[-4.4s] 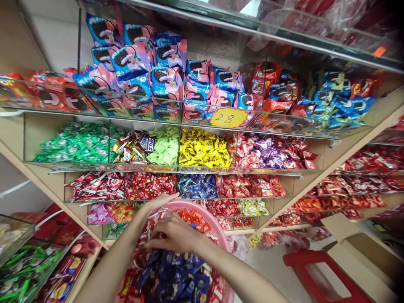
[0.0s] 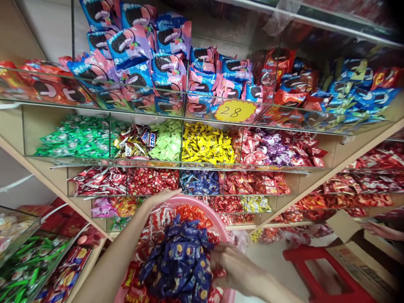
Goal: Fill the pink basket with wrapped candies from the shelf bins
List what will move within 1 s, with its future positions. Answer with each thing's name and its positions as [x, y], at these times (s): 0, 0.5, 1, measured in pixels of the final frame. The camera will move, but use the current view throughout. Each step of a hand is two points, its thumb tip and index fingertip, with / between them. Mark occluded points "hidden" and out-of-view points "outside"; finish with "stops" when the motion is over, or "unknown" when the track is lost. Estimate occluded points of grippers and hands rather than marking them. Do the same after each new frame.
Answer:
right hand: [214, 287]/[214, 272] outside/[206, 275] [213, 199]/[214, 197]

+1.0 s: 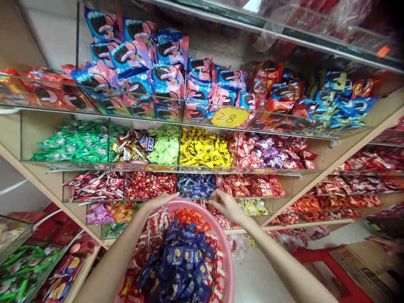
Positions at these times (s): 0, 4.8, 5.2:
right hand: [211, 202]/[212, 201] [193, 196]/[193, 197] [179, 222]/[181, 226]

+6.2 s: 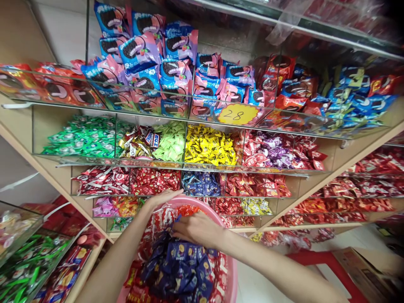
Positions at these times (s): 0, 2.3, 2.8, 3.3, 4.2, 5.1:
right hand: [176, 233]/[180, 230] [206, 179]/[208, 175] [205, 178]/[209, 176] [213, 197]/[216, 186] [196, 283]/[193, 253] unknown

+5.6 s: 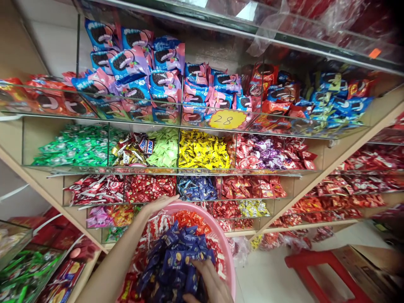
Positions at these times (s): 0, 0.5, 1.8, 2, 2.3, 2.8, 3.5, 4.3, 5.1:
pink plastic basket: [175, 264] [176, 263] [180, 254] [180, 255] [180, 258] [179, 259] [177, 266] [176, 264] [177, 262]
dark blue wrapped candy: hidden hidden hidden hidden hidden hidden [199, 218] [202, 254] hidden

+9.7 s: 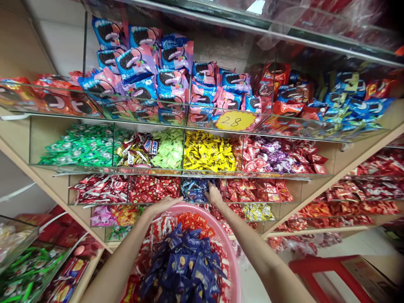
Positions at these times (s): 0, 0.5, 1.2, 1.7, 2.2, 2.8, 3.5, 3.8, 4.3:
dark blue wrapped candy: hidden hidden [208, 189] [208, 190] [169, 270] hidden hidden hidden hidden
right hand: [207, 192]/[207, 185] [205, 195]/[206, 187] [206, 190]/[207, 189] [208, 191]/[208, 188] [182, 275]/[171, 268] [177, 284]/[168, 278] [177, 274]/[172, 260] [198, 200]/[197, 200] [199, 180]/[199, 181]

